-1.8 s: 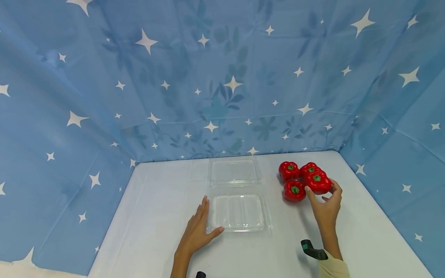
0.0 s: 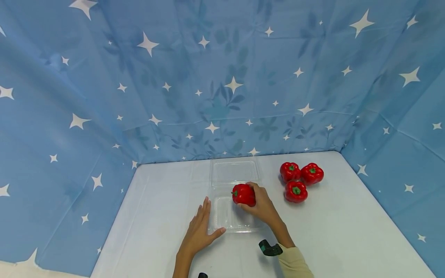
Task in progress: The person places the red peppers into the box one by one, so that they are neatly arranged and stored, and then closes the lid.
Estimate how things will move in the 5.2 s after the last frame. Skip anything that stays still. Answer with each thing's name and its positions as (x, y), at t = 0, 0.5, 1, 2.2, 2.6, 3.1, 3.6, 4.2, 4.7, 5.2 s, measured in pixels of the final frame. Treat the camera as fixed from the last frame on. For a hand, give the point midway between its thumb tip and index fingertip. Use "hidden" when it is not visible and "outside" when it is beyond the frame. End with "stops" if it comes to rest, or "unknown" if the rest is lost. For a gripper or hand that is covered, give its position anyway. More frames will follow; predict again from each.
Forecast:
red bell pepper: (243, 195) (236, 202) (234, 203) (228, 200) stops
right hand: (248, 197) (237, 203) (238, 204) (233, 201) (232, 201) (232, 201) (232, 201) (233, 201) (236, 199) (244, 191)

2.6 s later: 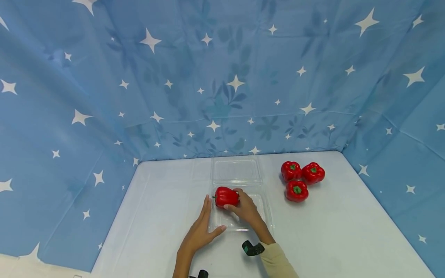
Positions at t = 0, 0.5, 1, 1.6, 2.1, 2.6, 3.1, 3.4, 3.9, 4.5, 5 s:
right hand: (233, 200) (232, 199) (233, 199) (233, 199) (237, 197) (245, 190) (259, 185) (276, 182) (302, 185) (302, 192) (301, 192)

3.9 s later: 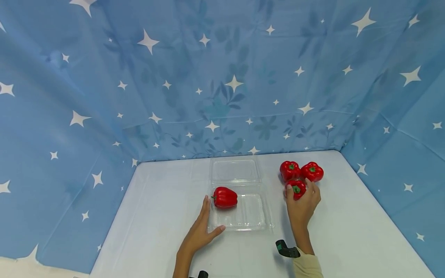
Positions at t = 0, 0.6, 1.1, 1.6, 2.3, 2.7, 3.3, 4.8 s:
red bell pepper: (296, 189) (296, 190) (296, 189) (296, 190) (297, 191) (296, 189) (292, 187) (276, 187)
right hand: (301, 185) (300, 192) (300, 192) (300, 191) (300, 193) (301, 189) (298, 184) (283, 183)

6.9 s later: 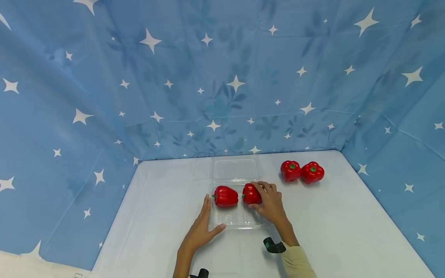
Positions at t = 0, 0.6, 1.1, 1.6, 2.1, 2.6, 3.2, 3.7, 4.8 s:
right hand: (254, 195) (254, 196) (254, 196) (254, 196) (255, 194) (266, 187) (309, 179) (317, 177) (322, 172)

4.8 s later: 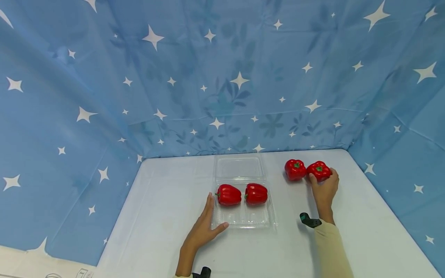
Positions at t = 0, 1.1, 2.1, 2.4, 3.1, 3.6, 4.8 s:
red bell pepper: (319, 171) (330, 178) (323, 176) (316, 175) (296, 174) (275, 181) (236, 209)
right hand: (327, 172) (341, 175) (330, 171) (323, 170) (303, 173) (281, 181) (238, 209)

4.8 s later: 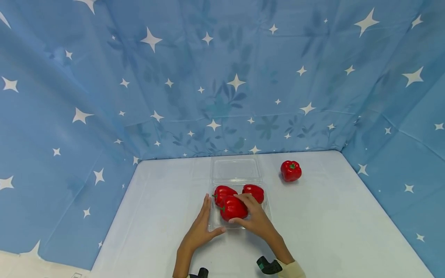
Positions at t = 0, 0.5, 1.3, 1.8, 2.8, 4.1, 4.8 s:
red bell pepper: (234, 209) (230, 212) stops

